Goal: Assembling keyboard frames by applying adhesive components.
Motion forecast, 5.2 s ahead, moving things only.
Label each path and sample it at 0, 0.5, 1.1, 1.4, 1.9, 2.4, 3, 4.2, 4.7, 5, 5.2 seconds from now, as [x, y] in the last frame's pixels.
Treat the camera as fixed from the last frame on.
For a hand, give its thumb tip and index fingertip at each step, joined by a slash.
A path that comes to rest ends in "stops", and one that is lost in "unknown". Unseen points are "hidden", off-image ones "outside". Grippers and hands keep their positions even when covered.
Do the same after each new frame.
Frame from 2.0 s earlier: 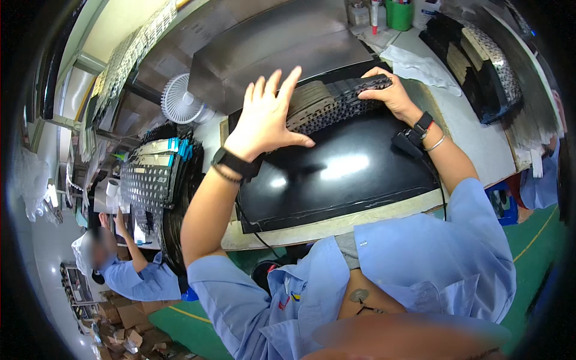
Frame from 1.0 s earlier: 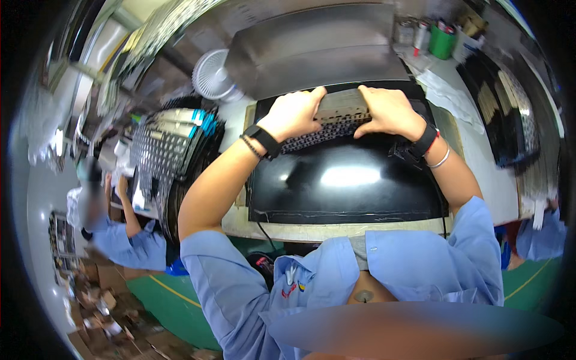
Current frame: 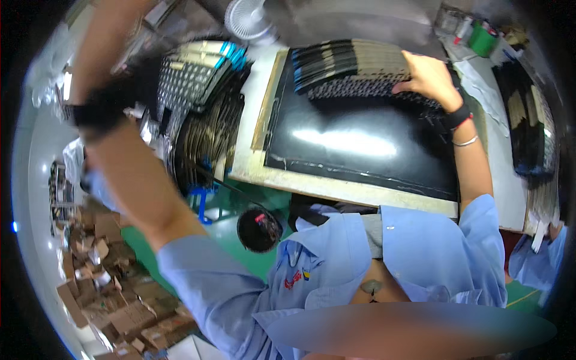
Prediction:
stack of black keyboard membrane sheets: [369, 72] [370, 70] [380, 72] [388, 78] [393, 90] [387, 101] [387, 152] [378, 156] [379, 155] [378, 156] [374, 157]
left hand: outside [321, 74]/[293, 25] [336, 77]/[327, 55] [338, 94]/[344, 77] [334, 117]/[352, 104] [356, 96]/[352, 65] [353, 178]/[349, 136] [324, 208]/[344, 196] [327, 208]/[346, 196] [332, 216]/[344, 201] [331, 215]/[344, 198]
right hand: [398, 88]/[404, 57] [399, 90]/[402, 60] [436, 92]/[438, 71] [436, 96]/[434, 78] [444, 62]/[431, 70] [434, 93]/[433, 86] [444, 141]/[450, 121] [446, 141]/[452, 117] [447, 141]/[455, 116] [448, 129]/[455, 91] [416, 127]/[410, 92]

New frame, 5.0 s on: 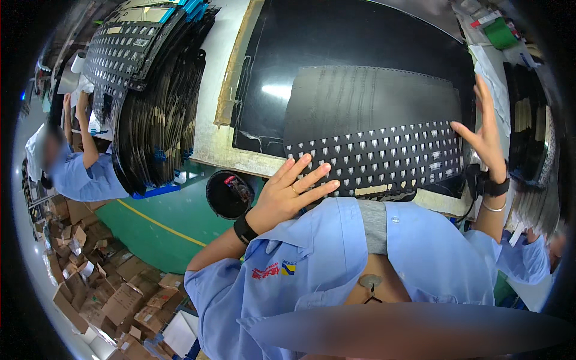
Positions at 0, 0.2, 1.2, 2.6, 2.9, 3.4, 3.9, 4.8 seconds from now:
stack of black keyboard membrane sheets: [373, 135] [369, 136] [396, 140] [536, 102] [532, 108] [464, 87] [465, 53] [502, 48]
left hand: [317, 203]/[331, 187] [316, 201]/[331, 184] [306, 145]/[304, 118] [405, 213]/[415, 205] [437, 62]/[445, 49] [266, 351]/[187, 300] [129, 328]/[116, 321] [370, 254]/[373, 254]
right hand: [458, 118]/[473, 79] [425, 110]/[424, 68] [430, 194]/[439, 110] [532, 156]/[559, 145] [531, 145]/[556, 128] [510, 110]/[517, 75] [495, 70]/[484, 48] [513, 62]/[505, 48]

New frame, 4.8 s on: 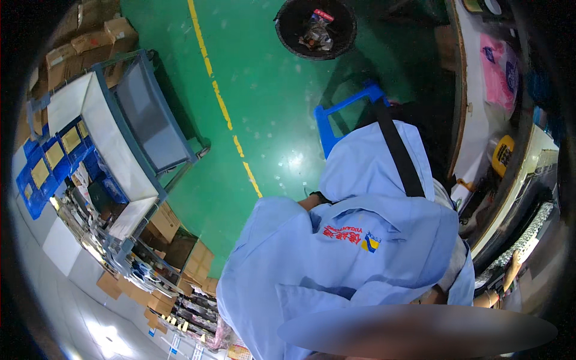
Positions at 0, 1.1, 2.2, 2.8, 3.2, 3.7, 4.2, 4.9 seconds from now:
stack of black keyboard membrane sheets: [520, 245] [513, 218] [534, 198] hidden hidden hidden [541, 150] [525, 206]
left hand: [327, 184]/[326, 186] [288, 170]/[286, 168] [544, 191]/[560, 191] [536, 149]/[550, 138] [538, 164]/[553, 151] [410, 62]/[405, 50] [390, 81]/[393, 77] [528, 200]/[550, 210]
right hand: [516, 253]/[519, 246] [509, 240]/[511, 232] [514, 223]/[531, 228] unknown

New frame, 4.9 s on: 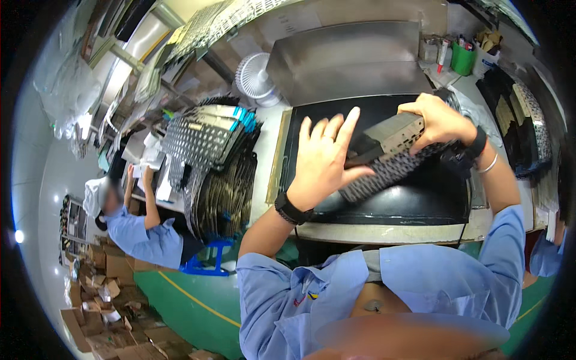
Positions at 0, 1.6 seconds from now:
stack of black keyboard membrane sheets: [392, 151] [366, 128]
left hand: [369, 174]/[359, 120] [352, 163]/[357, 156]
right hand: [415, 150]/[403, 119] [250, 263]/[237, 234]

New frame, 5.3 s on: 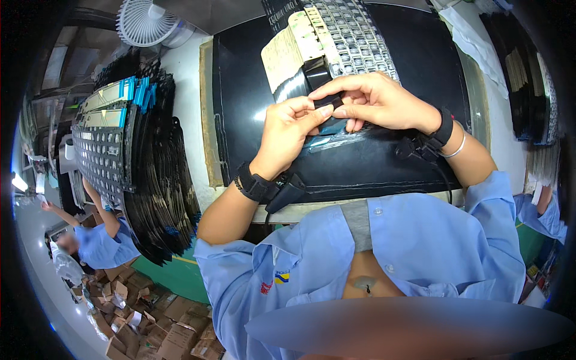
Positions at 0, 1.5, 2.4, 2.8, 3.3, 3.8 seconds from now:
right hand: [345, 111]/[315, 100] [336, 120]/[318, 108] [342, 109]/[315, 104] [344, 105]/[316, 101] [341, 106]/[318, 102] [410, 23]/[388, 3]

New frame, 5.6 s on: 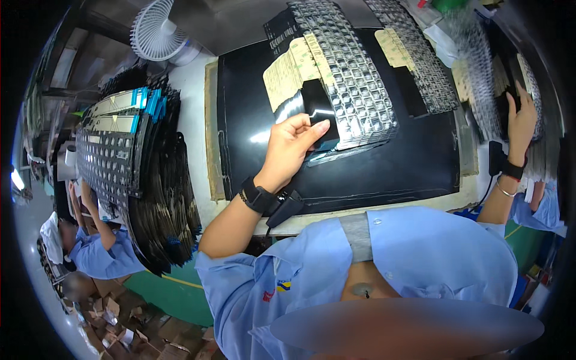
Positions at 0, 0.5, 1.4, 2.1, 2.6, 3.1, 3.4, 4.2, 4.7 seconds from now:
right hand: [511, 91]/[515, 80] [343, 134]/[318, 108] [337, 134]/[318, 121] [336, 134]/[318, 120] [336, 133]/[317, 120] [336, 137]/[317, 122] [336, 133]/[315, 119] [331, 133]/[313, 120] [337, 130]/[313, 120]

